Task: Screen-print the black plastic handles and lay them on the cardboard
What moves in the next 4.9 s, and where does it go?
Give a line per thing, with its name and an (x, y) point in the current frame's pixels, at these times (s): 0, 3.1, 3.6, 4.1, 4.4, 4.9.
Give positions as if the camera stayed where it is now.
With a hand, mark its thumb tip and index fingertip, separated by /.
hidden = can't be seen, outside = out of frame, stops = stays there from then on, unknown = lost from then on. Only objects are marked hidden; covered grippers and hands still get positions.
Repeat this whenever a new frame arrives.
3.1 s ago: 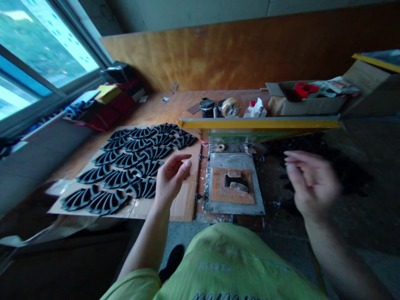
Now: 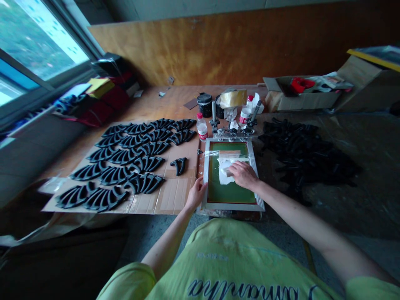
screen-printing frame with green mesh: (230, 173) (253, 124) (253, 124) (234, 174) (230, 174) (230, 174)
small squeegee: (229, 162) hidden hidden (233, 147) (228, 158) (230, 162)
black plastic handle: hidden (281, 163) (229, 175) hidden hidden hidden
left hand: (206, 183)/(205, 179) (177, 169)/(172, 171) (184, 131)/(192, 132) (202, 171)/(204, 169) (207, 181)/(203, 174) (206, 181)/(203, 174)
right hand: (233, 174)/(232, 177) (279, 163)/(283, 160) (234, 178)/(228, 173) (262, 159)/(259, 157) (231, 162)/(231, 157) (236, 176)/(233, 178)

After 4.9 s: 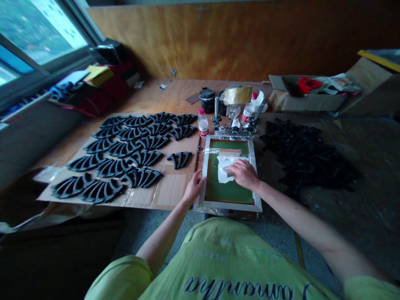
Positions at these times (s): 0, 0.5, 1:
screen-printing frame with green mesh: (229, 172) (235, 174) (258, 121)
small squeegee: (229, 160) (232, 148) hidden
left hand: (205, 178)/(201, 171) (202, 169)/(203, 166) (194, 133)/(204, 135)
right hand: (235, 174)/(231, 176) (239, 143)/(242, 133) (236, 172)/(239, 174)

